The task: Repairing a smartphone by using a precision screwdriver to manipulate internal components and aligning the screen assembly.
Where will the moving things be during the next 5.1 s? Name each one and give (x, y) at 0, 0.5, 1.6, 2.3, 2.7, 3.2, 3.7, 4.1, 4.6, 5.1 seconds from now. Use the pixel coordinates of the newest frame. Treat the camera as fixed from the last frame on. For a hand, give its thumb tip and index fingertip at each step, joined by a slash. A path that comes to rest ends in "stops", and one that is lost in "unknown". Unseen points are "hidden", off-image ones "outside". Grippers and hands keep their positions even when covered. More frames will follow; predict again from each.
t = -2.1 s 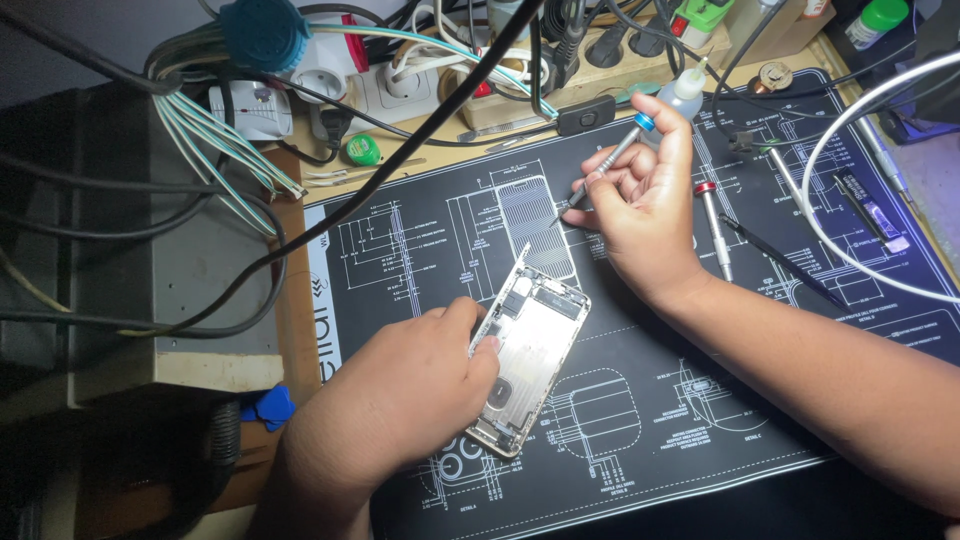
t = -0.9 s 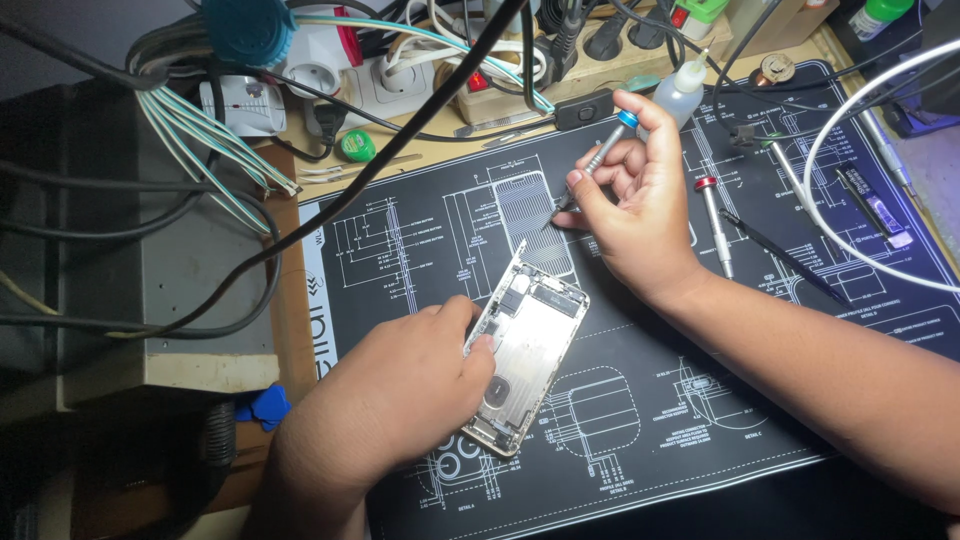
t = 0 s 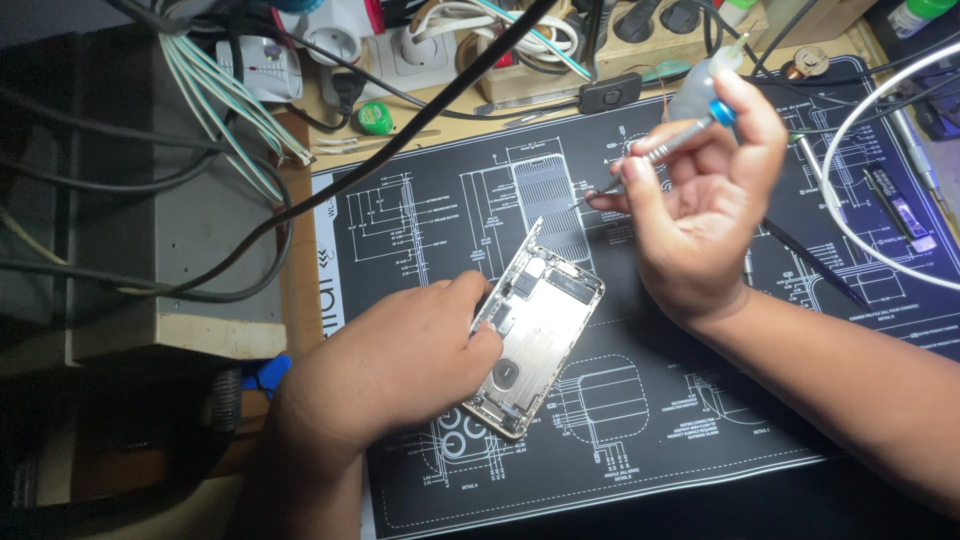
blue-capped precision screwdriver: (660, 152) (516, 387) (500, 397) (486, 413) (489, 408) (510, 398) (502, 382) (534, 406) (607, 118) (593, 116)
left hand: (477, 324)/(469, 334) (471, 321)/(463, 328) (473, 321)/(467, 316) (506, 299)/(473, 321) (519, 292)/(473, 319) (521, 297)/(473, 313) (519, 300)/(471, 312) (521, 302)/(474, 330) (537, 315)/(493, 316) (538, 321)/(497, 311)
right hand: (631, 160)/(721, 84) (522, 402)/(524, 398) (495, 416)/(470, 420) (474, 436)/(450, 446) (479, 430)/(453, 442) (509, 423)/(479, 425) (491, 409)/(470, 404) (552, 415)/(552, 413) (608, 120)/(654, 65) (598, 120)/(632, 73)

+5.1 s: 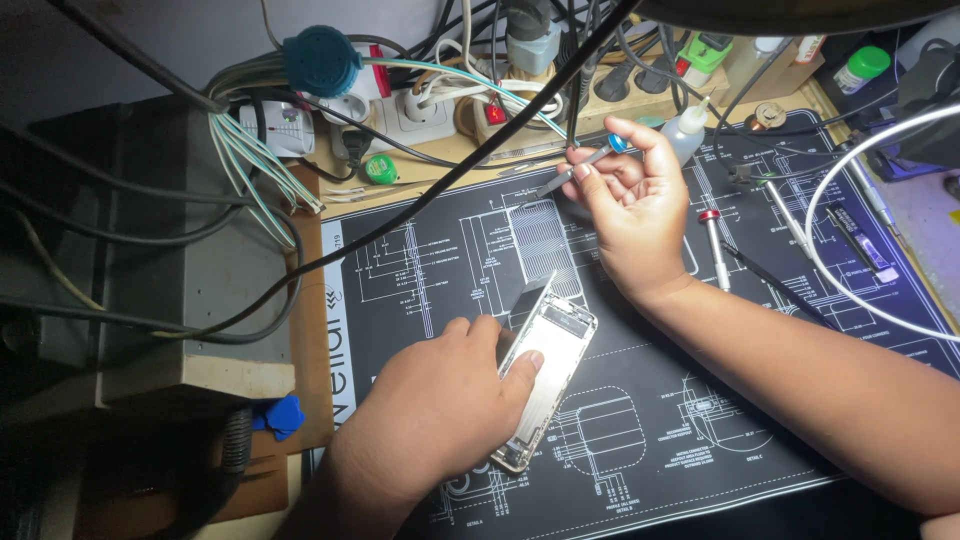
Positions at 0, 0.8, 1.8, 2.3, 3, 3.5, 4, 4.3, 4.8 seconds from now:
blue-capped precision screwdriver: (579, 166) (578, 167) (604, 196) (604, 197) (600, 201) (600, 202) (612, 194) (625, 312) (509, 417)
left hand: (535, 354)/(496, 346) (534, 357)/(495, 346) (531, 354)/(496, 346) (530, 353)/(493, 348) (531, 353)/(492, 348) (532, 352)/(493, 346) (521, 341)/(487, 357) (484, 345)/(470, 368) (491, 328)/(477, 340)
right hand: (583, 170)/(611, 130) (580, 168)/(606, 128) (608, 186)/(633, 137) (604, 184)/(631, 135) (596, 188)/(621, 139) (596, 187)/(621, 139) (605, 188)/(637, 134) (622, 314)/(682, 282) (516, 433)/(508, 434)

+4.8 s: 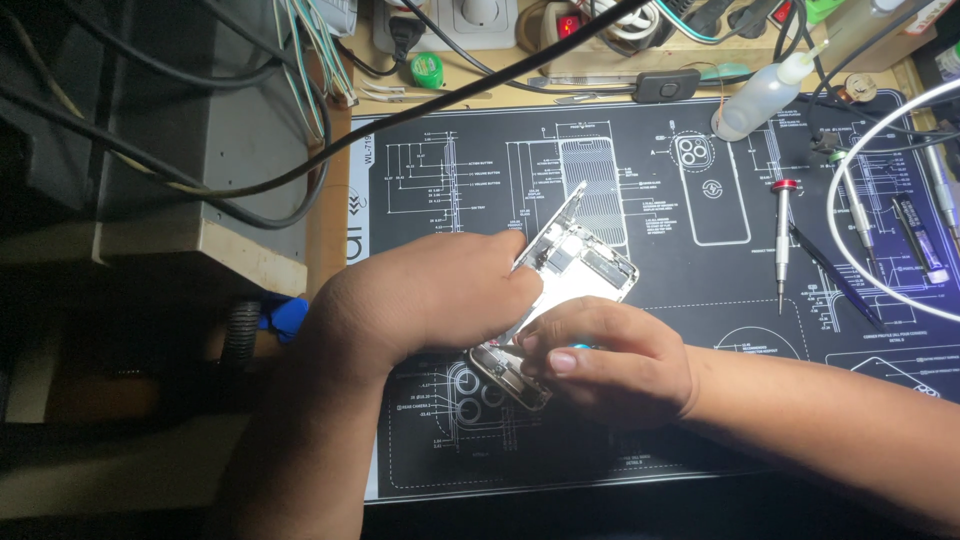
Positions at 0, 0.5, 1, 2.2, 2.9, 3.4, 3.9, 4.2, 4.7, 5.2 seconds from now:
blue-capped precision screwdriver: (549, 351) (544, 351) (536, 355) (525, 332) (517, 356) (518, 342) (522, 330) (518, 327) (572, 397) (785, 233)
left hand: (535, 257)/(506, 273) (532, 261)/(503, 274) (534, 262)/(502, 277) (531, 256)/(508, 284) (532, 234)/(512, 295) (541, 254)/(526, 298) (540, 256)/(516, 299) (540, 255)/(520, 294) (540, 262)/(520, 288) (598, 322)/(525, 311)
right hand: (547, 370)/(553, 365) (525, 365)/(516, 364) (522, 359)/(509, 354) (515, 351)/(495, 346) (501, 377)/(478, 382) (500, 362)/(479, 363) (503, 356)/(481, 348) (496, 346)/(475, 340) (550, 412)/(532, 414) (777, 250)/(786, 198)

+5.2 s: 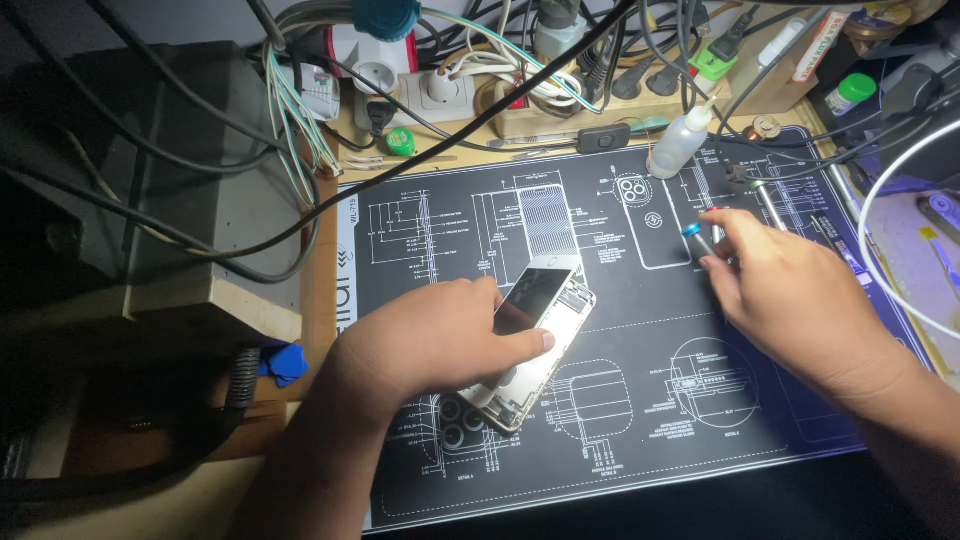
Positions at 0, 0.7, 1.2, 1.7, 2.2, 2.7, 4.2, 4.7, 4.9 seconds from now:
white smartphone: (525, 337) (550, 333) (559, 332) (582, 314) (586, 301) (582, 304) (554, 306) (569, 284) (569, 284)
blue-capped precision screwdriver: (711, 252) (766, 255) stops
left hand: (551, 338)/(494, 338) (574, 382)/(521, 305) (536, 401)/(508, 297) (507, 357)/(516, 269) (518, 286)/(547, 260) (520, 285)/(548, 270) (482, 287)/(489, 281) (491, 286)/(498, 273) (490, 289)/(499, 280)
right hand: (712, 268)/(712, 223) (758, 250)/(758, 234) (592, 383)/(585, 304) (607, 367)/(604, 285) (606, 358)/(617, 273) (600, 364)/(576, 255) (648, 293)/(605, 289) (658, 256)/(614, 270) (656, 256)/(616, 260)

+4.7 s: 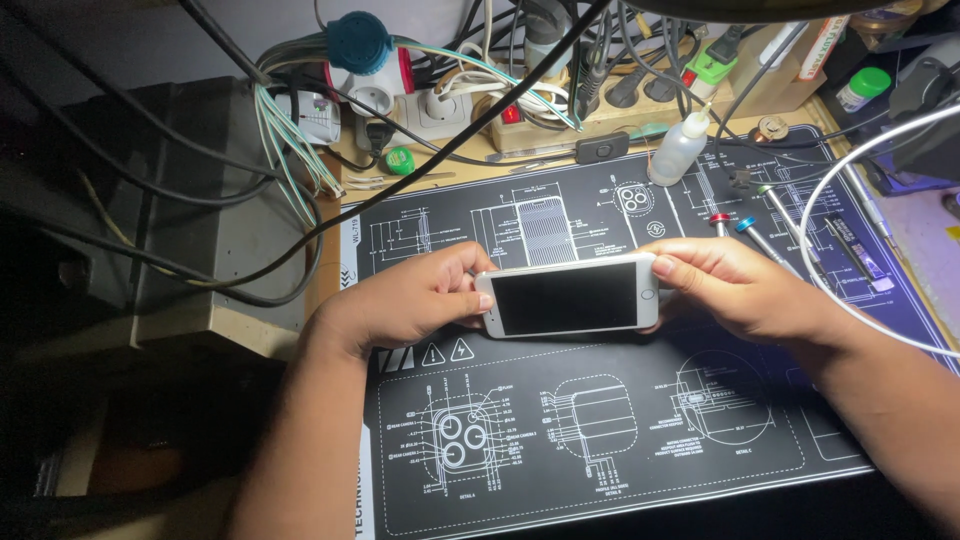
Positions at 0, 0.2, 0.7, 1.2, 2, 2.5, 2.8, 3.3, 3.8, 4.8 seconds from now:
white smartphone: (567, 299) (567, 299) (582, 291) (578, 246) (588, 293) (586, 230) (548, 294) (485, 334) (486, 334) (523, 324)
left hand: (489, 303)/(497, 289) (486, 306)/(497, 297) (550, 304)/(574, 282) (549, 272)/(557, 235) (568, 309)/(573, 290) (520, 216)/(527, 213) (516, 219)/(531, 238) (515, 266)/(512, 284) (527, 280)/(519, 295) (575, 361)/(532, 284)
right hand: (656, 269)/(613, 283) (655, 269)/(616, 272) (657, 285)/(624, 275) (619, 308)/(602, 292) (645, 301)/(617, 287) (643, 249)/(623, 235) (599, 344)/(575, 296) (670, 229)/(666, 220) (620, 222)/(617, 220) (575, 274)/(571, 282)

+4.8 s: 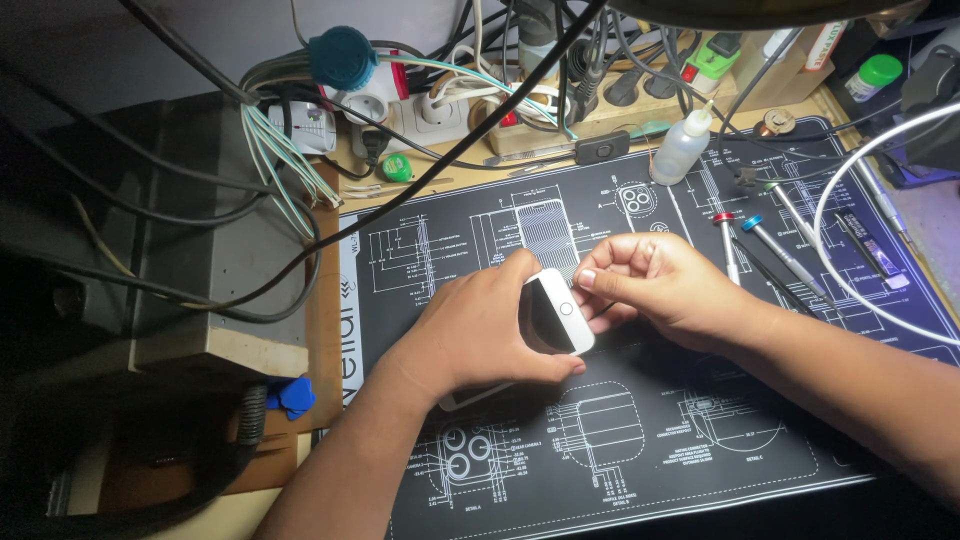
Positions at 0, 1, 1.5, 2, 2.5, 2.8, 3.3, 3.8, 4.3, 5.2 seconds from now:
white smartphone: (525, 333) (543, 321) (540, 318) (541, 319) (536, 323) (539, 322) (534, 335) (530, 339) stops
silver screwdriver with dark cap: (881, 199) (881, 199) (881, 199) (881, 199) (881, 199) (881, 199) (853, 201) (832, 202) (608, 280) (587, 278)
left hand: (579, 371)/(534, 290) (578, 371)/(541, 283) (575, 370)/(538, 283) (577, 373)/(542, 284) (579, 369)/(540, 285) (580, 367)/(596, 262) (570, 365)/(583, 299) (565, 371)/(573, 308) stops
right hand: (579, 278)/(575, 286) (590, 294)/(584, 296) (583, 295)/(578, 300) (589, 293)/(582, 301) (598, 298)/(600, 315) (861, 215)/(881, 237) unknown

